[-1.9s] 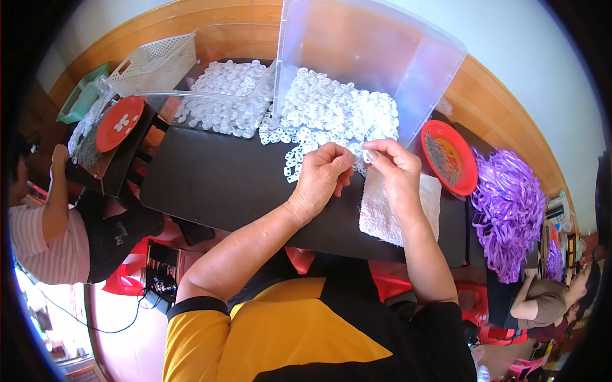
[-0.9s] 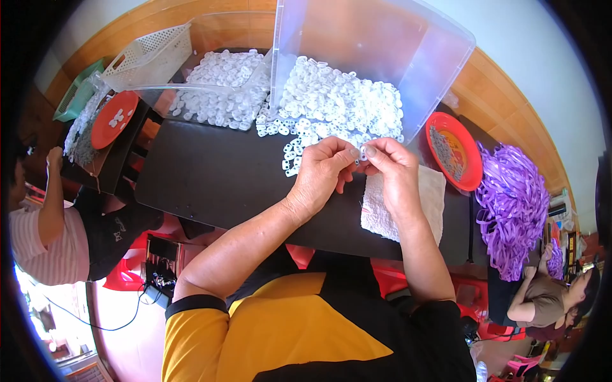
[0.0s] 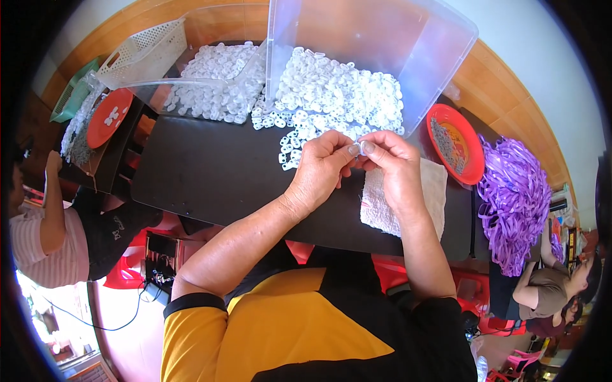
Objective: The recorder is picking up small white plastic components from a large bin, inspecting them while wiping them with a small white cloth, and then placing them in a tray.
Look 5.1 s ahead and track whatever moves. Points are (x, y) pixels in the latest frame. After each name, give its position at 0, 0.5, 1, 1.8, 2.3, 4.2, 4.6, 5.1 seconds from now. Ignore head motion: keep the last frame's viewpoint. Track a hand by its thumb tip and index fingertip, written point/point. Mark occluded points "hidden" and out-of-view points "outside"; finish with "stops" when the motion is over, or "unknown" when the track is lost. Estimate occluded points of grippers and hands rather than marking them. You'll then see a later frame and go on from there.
small white plastic component: (361, 148) (368, 146) (372, 144) (387, 178) stops
right hand: (365, 144)/(361, 142) (371, 141)/(366, 138) (375, 140)/(371, 137) (379, 153)/(377, 154) (371, 153)/(370, 155) (373, 156)/(370, 148) (394, 149)/(395, 145) (398, 176)/(399, 175)

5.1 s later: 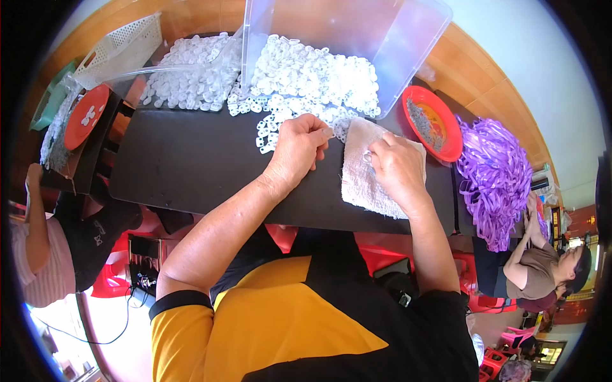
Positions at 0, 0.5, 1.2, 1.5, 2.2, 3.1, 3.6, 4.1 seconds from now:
small white plastic component: (368, 156) (360, 158) (350, 121) (345, 121) (337, 128) (340, 129) (337, 131) (343, 130)
right hand: (377, 155)/(377, 154) (369, 161)/(369, 157) (353, 122)/(349, 120) (350, 121)/(345, 118) (342, 125)/(339, 124) (346, 125)/(343, 124) (341, 126)/(339, 127) (341, 128)/(341, 130)

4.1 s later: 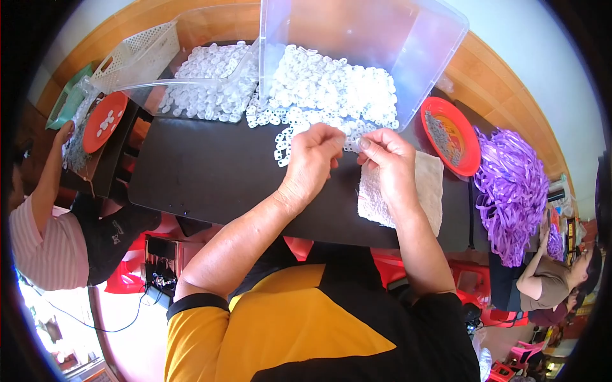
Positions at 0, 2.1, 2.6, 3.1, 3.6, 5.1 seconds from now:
small white plastic component: (361, 144) (344, 158) (360, 149) (360, 157) (353, 143) (342, 166)
left hand: (340, 139)/(342, 141) (335, 137)/(336, 132) (365, 162)/(360, 144) (367, 170)/(358, 156) (356, 151)/(344, 138) (336, 169)/(331, 164)
right hand: (360, 142)/(360, 144) (348, 154)/(349, 155) (367, 142)/(364, 151) (367, 148)/(365, 160) (372, 140)/(366, 153) (423, 197)/(423, 192)

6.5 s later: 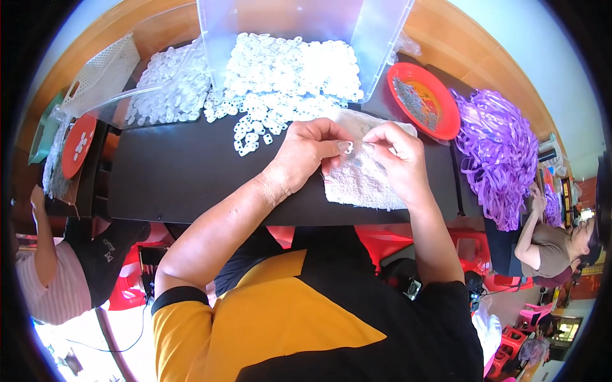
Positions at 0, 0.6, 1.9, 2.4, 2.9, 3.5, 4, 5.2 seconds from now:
small white plastic component: (348, 147) (339, 131) (337, 133) (338, 134) (340, 134) (333, 130) (335, 130) (327, 95)
left hand: (346, 146)/(348, 143) (337, 130)/(337, 128) (335, 134)/(336, 130) (336, 133)/(334, 129) (336, 133)/(334, 136) (333, 128)/(331, 134) (333, 128)/(332, 134) (341, 137)/(340, 137)
right hand: (372, 148)/(372, 143) (349, 133)/(352, 129) (349, 133)/(346, 127) (348, 134)/(350, 130) (350, 133)/(353, 131) (347, 130)/(351, 124) (349, 130)/(352, 127) (328, 98)/(324, 92)

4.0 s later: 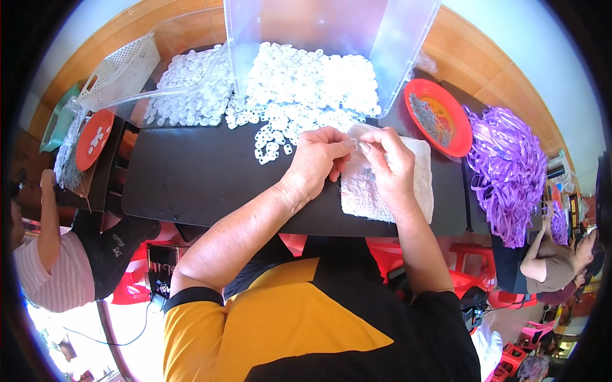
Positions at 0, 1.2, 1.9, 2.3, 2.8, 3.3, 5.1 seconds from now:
small white plastic component: (354, 144) (348, 110) hidden hidden hidden hidden hidden
small white plastic component: hidden hidden (282, 105) (375, 105) (363, 128) (356, 131) (361, 131)
left hand: (352, 143)/(351, 148) (359, 152)/(357, 151) (363, 172)/(374, 156) (353, 135)/(352, 139) stops
right hand: (367, 145)/(370, 142) (348, 113)/(344, 106) (289, 107)/(292, 99) (376, 108)/(376, 100) (366, 128)/(366, 123) (359, 132)/(359, 126) (362, 129)/(359, 134)

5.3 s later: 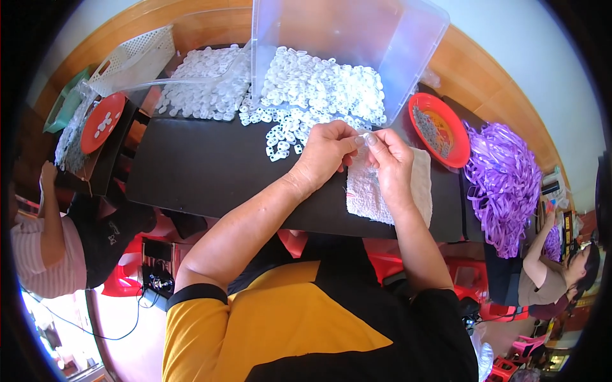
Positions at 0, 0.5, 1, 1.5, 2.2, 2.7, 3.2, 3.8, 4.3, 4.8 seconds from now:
small white plastic component: (367, 138) (366, 138) (331, 161) hidden hidden hidden hidden (367, 146) (364, 152) (364, 153)
left hand: (360, 141)/(358, 145) (354, 135)/(353, 139) (325, 107)/(326, 110) (333, 111)/(334, 115) (328, 108)/(328, 111) (328, 108)/(329, 109) (337, 127)/(343, 117) (363, 155)/(364, 141) (364, 164)/(361, 150) (363, 165)/(361, 150)
right hand: (368, 136)/(365, 141) (366, 138)/(364, 143) (334, 165)/(340, 164) (338, 168)/(342, 167) (340, 165)/(338, 164) (343, 161)/(339, 162) (352, 133)/(349, 143) (374, 134)/(369, 146) (370, 140)/(366, 152) (370, 141)/(367, 153)

